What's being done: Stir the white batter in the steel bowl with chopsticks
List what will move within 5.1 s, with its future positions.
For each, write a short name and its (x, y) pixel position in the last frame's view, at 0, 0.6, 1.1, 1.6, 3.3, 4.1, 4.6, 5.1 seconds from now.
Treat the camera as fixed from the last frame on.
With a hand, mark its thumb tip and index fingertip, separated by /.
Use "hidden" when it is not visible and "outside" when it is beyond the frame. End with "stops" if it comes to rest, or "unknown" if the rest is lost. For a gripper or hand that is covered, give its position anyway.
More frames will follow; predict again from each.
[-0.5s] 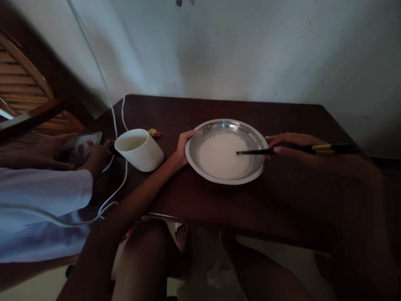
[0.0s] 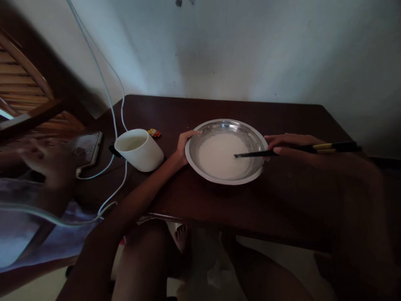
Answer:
black chopsticks with gold bands: (298, 150) (270, 157) (273, 173) hidden hidden (290, 175) (264, 143) (247, 158)
right hand: (271, 150)/(263, 146) (256, 156)/(248, 151) (252, 172)/(246, 168) unknown

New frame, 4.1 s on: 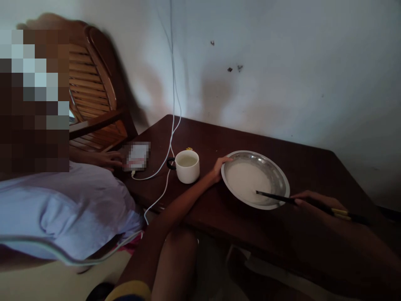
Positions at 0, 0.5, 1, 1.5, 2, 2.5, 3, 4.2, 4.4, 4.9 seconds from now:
black chopsticks with gold bands: (311, 206) (290, 178) (279, 187) (315, 208) (292, 176) (280, 186) (318, 196) (278, 171) (307, 189) (281, 172)
right hand: (292, 200)/(291, 200) (280, 174)/(281, 177) (266, 182)/(269, 187) (297, 202)/(298, 205) (282, 171)/(284, 177) (270, 180)/(272, 187) (303, 192)/(309, 196) (270, 166)/(277, 172) (296, 185)/(303, 189) (273, 170)/(280, 174)

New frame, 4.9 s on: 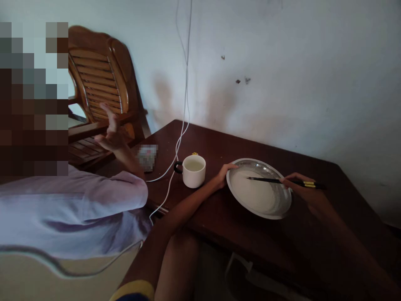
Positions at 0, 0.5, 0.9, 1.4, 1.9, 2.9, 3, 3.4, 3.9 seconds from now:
black chopsticks with gold bands: (286, 182) (279, 188) (316, 212) (309, 193) (278, 184) (298, 188) (310, 201) (278, 184) (287, 202)
right hand: (279, 180)/(284, 184) (273, 183)/(280, 191) (304, 205)/(310, 214) (300, 190)/(304, 194) (270, 180)/(275, 185) (290, 185)/(294, 189) (297, 197)/(302, 203) (270, 180)/(274, 185) (279, 199)/(285, 205)

